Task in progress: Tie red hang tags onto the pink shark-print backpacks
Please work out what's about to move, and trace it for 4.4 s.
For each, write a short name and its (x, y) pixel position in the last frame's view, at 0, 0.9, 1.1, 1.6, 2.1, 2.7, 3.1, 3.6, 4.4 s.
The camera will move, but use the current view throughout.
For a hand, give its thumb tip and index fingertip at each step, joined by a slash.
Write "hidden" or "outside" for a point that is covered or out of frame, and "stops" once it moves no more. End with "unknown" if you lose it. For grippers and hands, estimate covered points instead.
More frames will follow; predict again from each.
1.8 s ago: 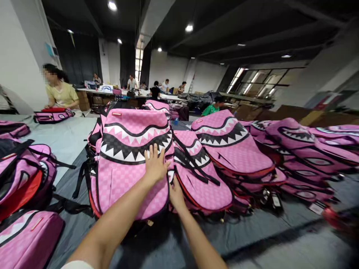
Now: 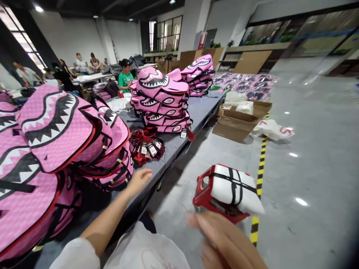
red hang tag with barcode label: hidden hidden (166, 145) (190, 129) (190, 133) stops
left hand: (151, 174)/(153, 171) (151, 134)/(148, 135) (151, 137)/(149, 138) (171, 129)/(166, 128) (186, 127)/(186, 127) (184, 125)/(184, 124) (183, 125)/(184, 124) (183, 124)/(184, 125) (188, 125)/(188, 126)
right hand: (199, 243)/(198, 226) (156, 136)/(155, 138) (159, 137)/(158, 139) (179, 130)/(180, 133) (191, 124)/(189, 125) stops

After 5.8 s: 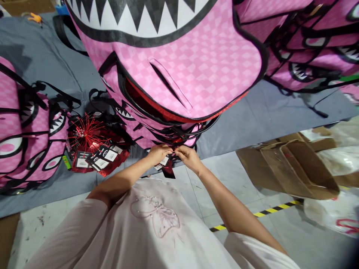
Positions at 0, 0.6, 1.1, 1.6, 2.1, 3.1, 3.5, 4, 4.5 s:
red hang tag with barcode label: (164, 161) (165, 163) (165, 164) (165, 165) (166, 165) (166, 169) stops

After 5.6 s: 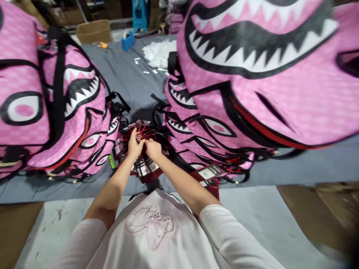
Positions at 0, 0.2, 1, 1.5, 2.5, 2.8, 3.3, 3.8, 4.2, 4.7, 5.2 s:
red hang tag with barcode label: (151, 164) (154, 164) (205, 184) (224, 167) (225, 181) (230, 184) (229, 178) stops
left hand: (144, 140)/(137, 128) (143, 137)/(138, 128) (205, 163)/(204, 165) (219, 156)/(220, 155) (224, 173)/(232, 164) (230, 173)/(236, 171) (230, 165)/(234, 164) (234, 163)/(234, 162) (229, 165)/(233, 166) (227, 166)/(229, 166) (227, 164)/(224, 165)
right hand: (148, 145)/(146, 144) (148, 144)/(147, 144) (207, 169)/(203, 171) (238, 160)/(242, 155) (275, 165)/(269, 166) (263, 166)/(259, 165) (248, 166)/(239, 165) (246, 166)/(237, 166) (244, 167)/(235, 169) (243, 167)/(235, 171) (237, 168)/(233, 172)

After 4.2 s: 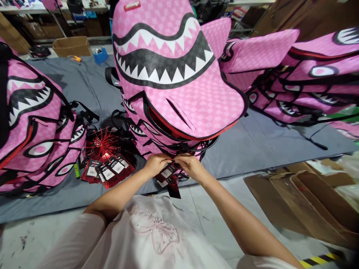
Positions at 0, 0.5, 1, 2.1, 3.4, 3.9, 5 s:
red hang tag with barcode label: (167, 172) (167, 172) (167, 171) (168, 171) (167, 173) (168, 174) (162, 162)
left hand: (170, 160)/(173, 161) (170, 161)/(172, 161) (169, 160)/(170, 161) (170, 160)/(171, 161) (171, 160)/(172, 161) (172, 160)/(171, 159) (145, 152)/(147, 149)
right hand: (177, 160)/(172, 163) (178, 160)/(173, 165) (175, 162)/(172, 166) (175, 159)/(172, 162) (172, 158)/(172, 160) (172, 159)/(173, 160) (168, 159)/(171, 154)

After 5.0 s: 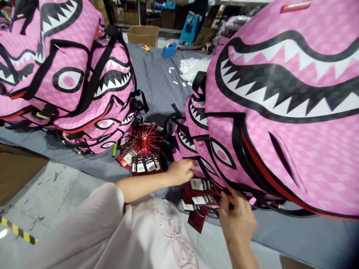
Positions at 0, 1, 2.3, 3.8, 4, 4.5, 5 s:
red hang tag with barcode label: (199, 185) (204, 201) (204, 201) hidden hidden hidden hidden
red hang tag with barcode label: hidden (176, 173) (221, 207) (227, 209) (225, 208) (223, 206) (217, 207)
left hand: (194, 170)/(197, 167) (157, 136)/(152, 125) (226, 197)/(241, 190) (244, 197)/(240, 197) (239, 195)/(236, 194) (227, 186)/(227, 188) (226, 189)/(232, 192)
right hand: (224, 194)/(227, 189) (180, 161)/(177, 163) (282, 215)/(276, 210) (258, 205)/(245, 201) (254, 204)/(240, 201) (247, 199)/(242, 205) (251, 200)/(242, 202)

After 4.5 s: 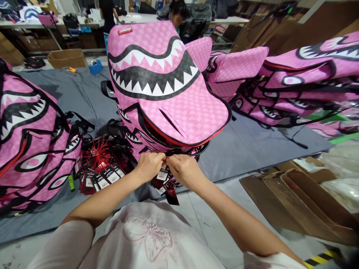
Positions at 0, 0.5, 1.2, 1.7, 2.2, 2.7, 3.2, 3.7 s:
right hand: (169, 162)/(170, 168) (169, 161)/(167, 166) (171, 159)/(169, 162) stops

